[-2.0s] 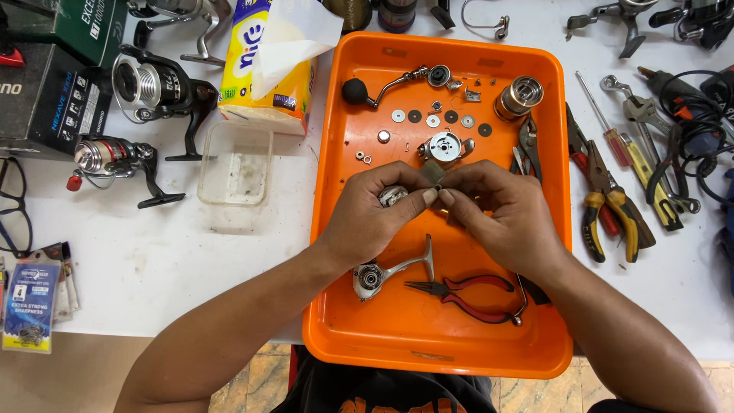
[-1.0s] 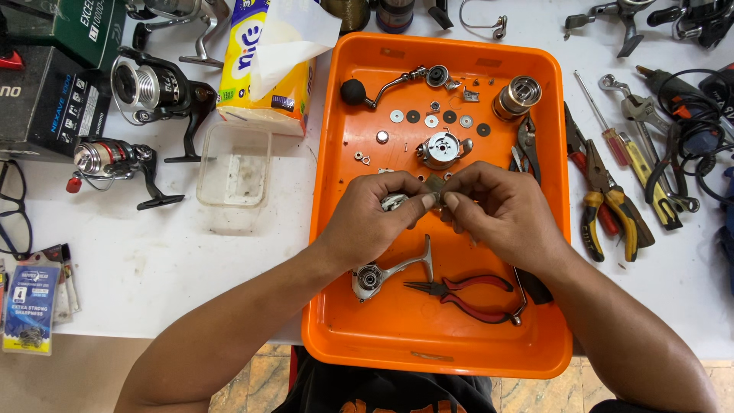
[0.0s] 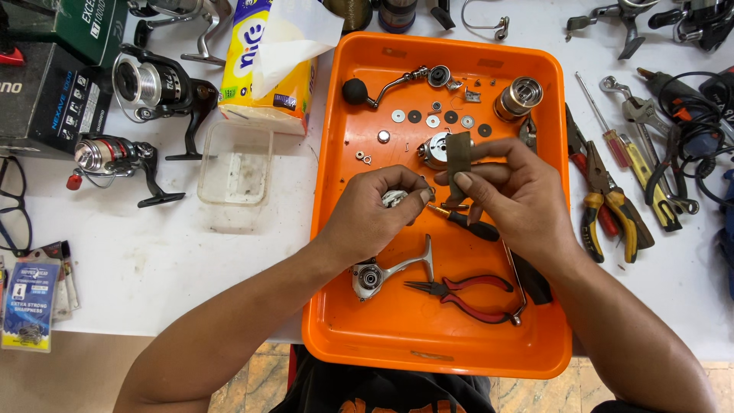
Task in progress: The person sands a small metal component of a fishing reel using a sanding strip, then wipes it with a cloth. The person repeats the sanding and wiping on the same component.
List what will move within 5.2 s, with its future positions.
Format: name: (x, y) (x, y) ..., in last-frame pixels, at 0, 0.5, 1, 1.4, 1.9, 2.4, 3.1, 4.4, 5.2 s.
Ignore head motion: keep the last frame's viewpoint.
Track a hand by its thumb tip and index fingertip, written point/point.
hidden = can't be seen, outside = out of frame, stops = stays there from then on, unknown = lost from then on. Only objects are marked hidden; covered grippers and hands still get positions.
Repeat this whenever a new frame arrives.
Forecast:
dark olive sanding strip: (459, 161) (445, 172) (443, 176) (447, 176) (448, 177) (445, 179) (456, 170) (444, 171) (446, 167)
left hand: (425, 196)/(429, 197) (429, 198)/(438, 202) (430, 195)/(439, 203) (431, 199)/(440, 204) (433, 199)/(443, 209) (434, 200)/(446, 211) (431, 198)/(434, 204) (437, 197)/(446, 201) (438, 200)/(445, 205)
right hand: (463, 176)/(465, 156) (442, 193)/(440, 197) (442, 196)/(442, 196) (444, 194)/(440, 190) (442, 193)/(439, 188) (442, 195)/(439, 195) (465, 176)/(464, 189) (444, 180)/(461, 205) (441, 182)/(462, 202)

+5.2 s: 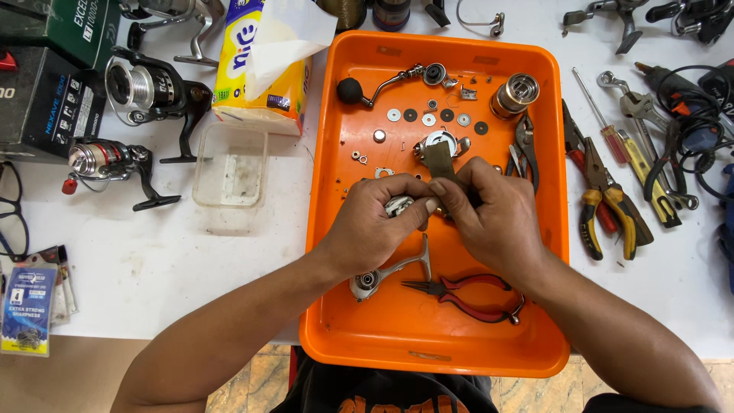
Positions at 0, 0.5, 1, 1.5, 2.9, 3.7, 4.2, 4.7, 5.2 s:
dark olive sanding strip: (442, 166) (441, 166) (441, 166) (460, 154) (435, 175) (433, 175) (431, 178) (427, 173) (428, 170)
left hand: (433, 200)/(441, 205) (430, 199)/(439, 201) (432, 199)/(439, 201) (429, 198)/(437, 200) (434, 200)/(440, 213) stops
right hand: (437, 181)/(459, 201) (438, 182)/(458, 204) (439, 180)/(458, 203) (463, 158)/(467, 191) (440, 187)/(451, 207) (438, 189)/(453, 207) (430, 193)/(448, 209) (433, 188)/(450, 204) (434, 181)/(451, 198)

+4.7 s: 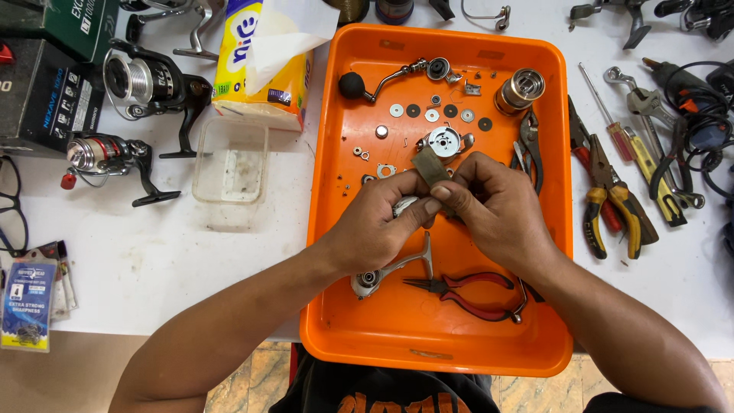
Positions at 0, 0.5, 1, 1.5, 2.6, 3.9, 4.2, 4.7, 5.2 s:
dark olive sanding strip: (431, 169) (432, 166) (430, 167) (431, 166) (464, 155) (456, 164) (467, 171) (464, 165) (452, 165)
crumpled stained white cloth: (404, 205) (407, 204) (409, 205) (407, 204) (393, 198) (387, 192) (391, 198) (394, 200) (396, 203)
left hand: (439, 199)/(439, 213) (440, 198)/(442, 212) (442, 201)/(443, 215) (440, 201)/(441, 212) (427, 196)/(432, 197) (423, 183)/(428, 189) (430, 189)/(432, 196) (430, 191)/(438, 195) (431, 193)/(440, 197)
right hand: (436, 185)/(454, 201) (438, 177)/(455, 195) (437, 178)/(455, 194) (437, 176)/(456, 193) (471, 159)/(459, 174) (467, 171)/(461, 166) (448, 192)/(450, 187) (450, 185)/(447, 185) (445, 185)/(445, 188)

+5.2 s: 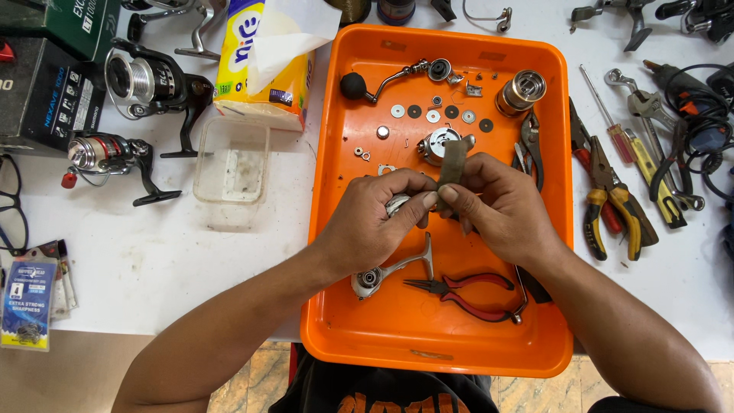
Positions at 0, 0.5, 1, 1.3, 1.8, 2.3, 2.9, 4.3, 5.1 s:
dark olive sanding strip: (452, 166) (444, 165) (436, 173) (434, 178) (435, 183) (432, 189) (447, 183) (428, 174) (466, 146)
left hand: (431, 195)/(440, 199) (431, 202)/(442, 197) (441, 211)/(446, 203) (440, 212)/(440, 207) (443, 212)/(439, 206) (444, 220)/(441, 211) (442, 214)/(442, 203) (438, 207)/(442, 205) (434, 204)/(440, 203)
right hand: (444, 187)/(445, 189) (444, 186)/(442, 188) (443, 197)/(444, 193) (441, 202)/(442, 196) (444, 204)/(442, 198) (441, 208)/(439, 200) (450, 199)/(442, 198) (437, 192)/(450, 199) (474, 161)/(472, 173)

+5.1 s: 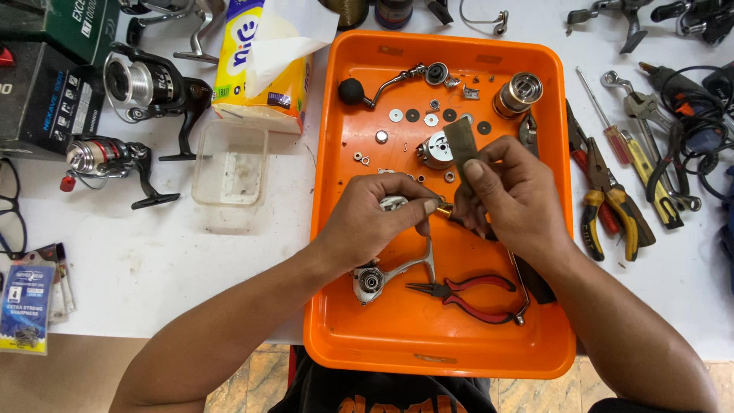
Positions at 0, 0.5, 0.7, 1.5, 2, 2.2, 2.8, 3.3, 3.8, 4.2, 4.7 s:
dark olive sanding strip: (463, 148) (431, 171) (433, 170) (431, 171) (431, 167) (475, 138) (435, 170) (425, 182) (433, 175) stops
right hand: (471, 163)/(469, 175) (439, 186)/(441, 195) (440, 187)/(448, 204) (439, 188)/(450, 208) (438, 183)/(451, 201) (480, 155)/(473, 181) (442, 185)/(437, 189) (438, 196)/(437, 202) (437, 191)/(438, 195) (435, 191)/(443, 204) (435, 189)/(445, 205)

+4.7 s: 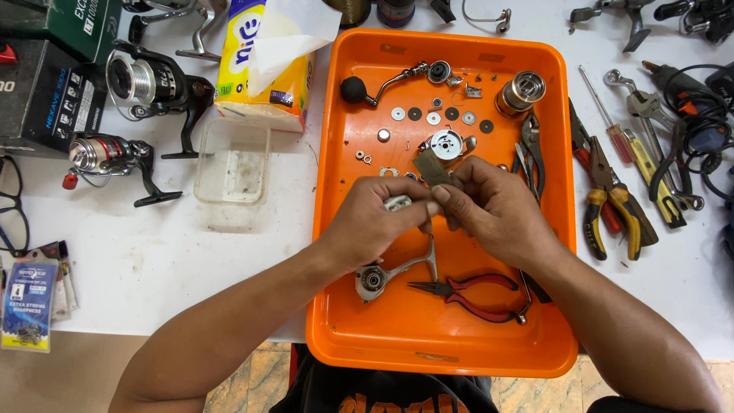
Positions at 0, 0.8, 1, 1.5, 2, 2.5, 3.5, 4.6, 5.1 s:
dark olive sanding strip: (432, 170) (427, 177) (425, 178) (426, 177) (428, 171) (429, 168) (463, 170) (458, 173) (456, 170)
right hand: (437, 188)/(448, 203) (434, 190)/(455, 211) (433, 191)/(456, 211) (437, 189)/(464, 208) (436, 185)/(463, 205) (439, 181)/(464, 203) (461, 186)/(448, 178) (442, 202)/(443, 202) (472, 180)/(449, 177)

